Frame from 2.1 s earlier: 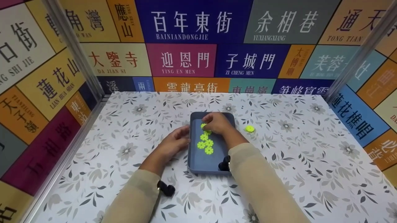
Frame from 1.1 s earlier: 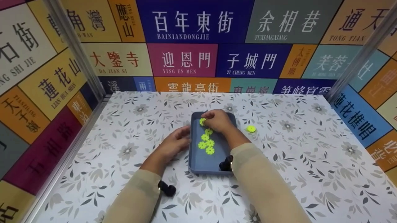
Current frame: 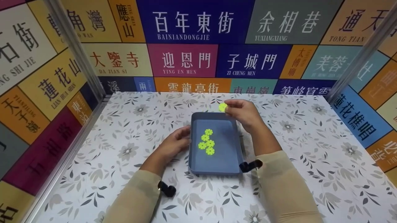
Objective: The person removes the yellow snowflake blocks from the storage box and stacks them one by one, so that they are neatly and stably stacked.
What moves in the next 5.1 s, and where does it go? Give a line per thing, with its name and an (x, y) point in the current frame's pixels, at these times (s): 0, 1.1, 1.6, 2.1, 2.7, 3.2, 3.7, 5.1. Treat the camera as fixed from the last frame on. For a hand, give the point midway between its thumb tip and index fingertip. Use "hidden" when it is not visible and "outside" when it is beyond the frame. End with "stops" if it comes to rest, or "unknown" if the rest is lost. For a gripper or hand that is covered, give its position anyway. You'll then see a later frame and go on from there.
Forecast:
yellow snowflake block: (223, 108) (254, 117) (254, 124) (251, 128) stops
right hand: (229, 103) (260, 112) (261, 117) (259, 120) (259, 122) (259, 122) (258, 115) (215, 110)

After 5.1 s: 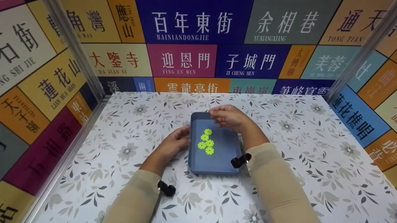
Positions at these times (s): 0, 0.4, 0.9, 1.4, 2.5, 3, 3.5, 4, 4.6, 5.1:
yellow snowflake block: (208, 132) (208, 132) (208, 132) (207, 132) (209, 129) (210, 117) (229, 112) (247, 116) (251, 123) (251, 127)
right hand: (214, 110) (211, 118) (212, 125) (213, 128) (214, 127) (215, 113) (234, 107) (252, 111) (259, 117) (259, 119)

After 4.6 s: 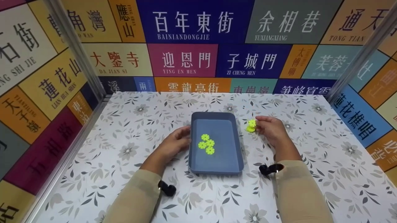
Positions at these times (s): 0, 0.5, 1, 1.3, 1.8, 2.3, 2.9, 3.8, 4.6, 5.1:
right hand: (259, 117) (259, 119) (259, 119) (259, 116) (250, 111) (235, 115) (214, 111) (208, 130) (208, 131) (209, 124)

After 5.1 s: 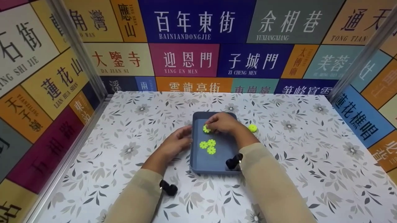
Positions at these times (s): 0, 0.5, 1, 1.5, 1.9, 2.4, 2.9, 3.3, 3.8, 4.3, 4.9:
yellow snowflake block: (207, 129) (218, 118) (244, 118) (255, 121) (255, 125) (254, 126) stops
right hand: (210, 123) (221, 113) (249, 112) (261, 116) (263, 118) (262, 119) (261, 120) (262, 119) (248, 115) (229, 120) (217, 121)

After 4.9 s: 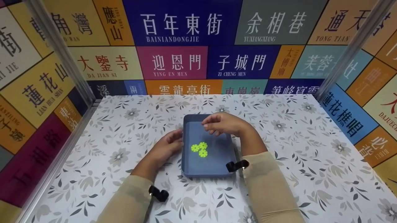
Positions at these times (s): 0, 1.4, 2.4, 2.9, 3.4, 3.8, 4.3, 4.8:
yellow snowflake block: (203, 146) (202, 145) (209, 124) (230, 120) (241, 120) (244, 123) (245, 126) (244, 127)
right hand: (207, 123) (208, 142) (214, 120) (234, 115) (246, 115) (251, 118) stops

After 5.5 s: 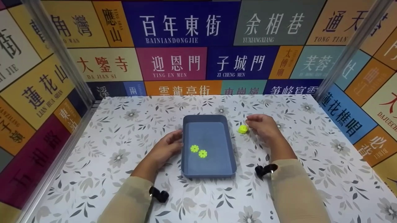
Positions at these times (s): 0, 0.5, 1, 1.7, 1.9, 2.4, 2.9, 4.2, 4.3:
yellow snowflake block: (195, 149) (195, 149) (195, 149) (195, 149) (195, 149) (195, 149) (194, 148) (208, 123) (213, 121)
right hand: (250, 117) (235, 118) (216, 124) (198, 129) (197, 135) (198, 142) (199, 146) (213, 117) (218, 115)

